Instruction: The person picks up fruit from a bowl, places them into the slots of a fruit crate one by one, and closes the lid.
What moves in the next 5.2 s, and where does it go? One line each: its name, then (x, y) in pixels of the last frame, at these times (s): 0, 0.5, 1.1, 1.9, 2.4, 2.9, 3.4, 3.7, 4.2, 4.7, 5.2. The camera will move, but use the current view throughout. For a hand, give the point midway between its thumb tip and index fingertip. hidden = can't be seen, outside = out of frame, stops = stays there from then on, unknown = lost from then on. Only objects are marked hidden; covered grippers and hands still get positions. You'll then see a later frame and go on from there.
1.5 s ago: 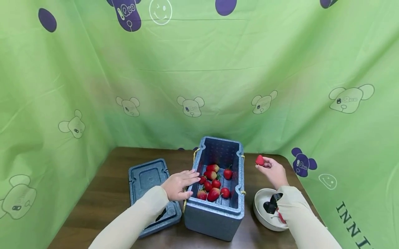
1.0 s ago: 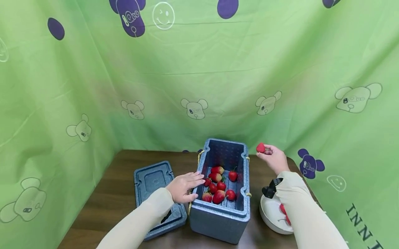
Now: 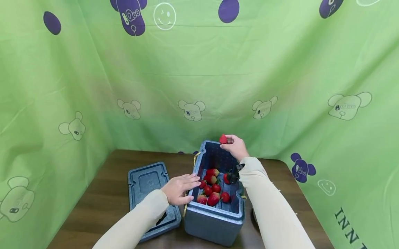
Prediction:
red strawberry: (223, 140) (218, 144) (216, 149) (212, 150) (211, 152) (206, 172) stops
right hand: (233, 141) (227, 146) (225, 152) (222, 153) (222, 153) (229, 154) (260, 155) (287, 169) (293, 197) (289, 204) unknown

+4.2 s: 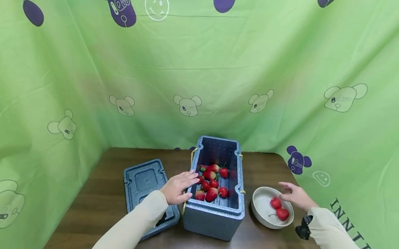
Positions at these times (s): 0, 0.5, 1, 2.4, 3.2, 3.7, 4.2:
red cherry with stem: (276, 203) (276, 203) hidden (261, 197) (262, 170) (252, 154) (238, 144)
right hand: (290, 189) (287, 196) unknown

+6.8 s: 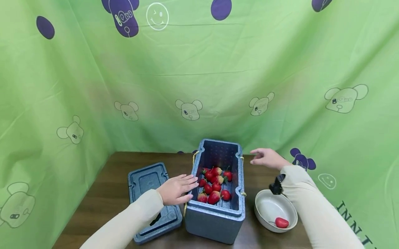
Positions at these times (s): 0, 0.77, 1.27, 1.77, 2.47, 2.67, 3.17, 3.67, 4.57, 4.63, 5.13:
red cherry with stem: (282, 223) (282, 223) (277, 219) (272, 217) (269, 199) (270, 191) (269, 169) (251, 140) (218, 139) (217, 140) (213, 157)
left hand: (205, 190) (204, 198) stops
right hand: (261, 159) (287, 215) unknown

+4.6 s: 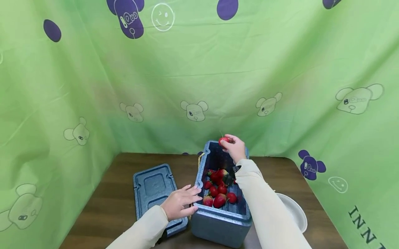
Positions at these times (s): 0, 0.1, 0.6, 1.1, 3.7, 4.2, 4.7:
red cherry with stem: (224, 141) (223, 142) (219, 159) (216, 177) (216, 177) (216, 177) hidden
blue-gray foam crate lid: (158, 200) (158, 200) (158, 200) (158, 200) (134, 182) (136, 180) (161, 188)
right hand: (233, 138) (233, 139) (232, 149) (220, 148) (169, 197) (170, 199) (212, 171)

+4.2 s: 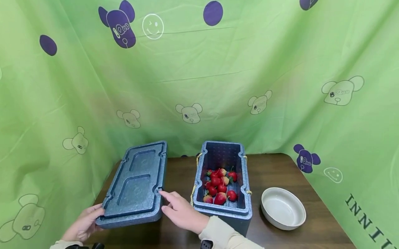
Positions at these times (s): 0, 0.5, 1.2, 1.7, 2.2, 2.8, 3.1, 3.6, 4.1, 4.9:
blue-gray foam crate lid: (137, 183) (161, 188) (185, 184) (207, 134) (228, 146) (225, 169) (225, 173) stops
left hand: (118, 209) (131, 198) unknown
right hand: (171, 199) (209, 168) (243, 165) (249, 175) (260, 186) (262, 192) stops

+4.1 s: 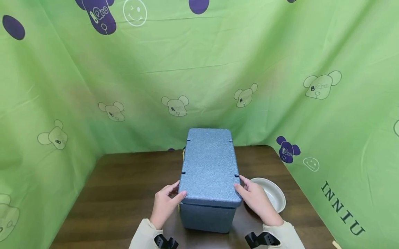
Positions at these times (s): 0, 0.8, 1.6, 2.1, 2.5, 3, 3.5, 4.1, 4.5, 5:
left hand: (193, 186) (192, 186) (214, 179) (213, 182) (210, 175) (211, 160) (211, 160) (210, 160) (209, 156) (209, 154)
right hand: (247, 179) (247, 181) (217, 183) (216, 186) (220, 177) (222, 160) (222, 161) (224, 161) (226, 157) (224, 151)

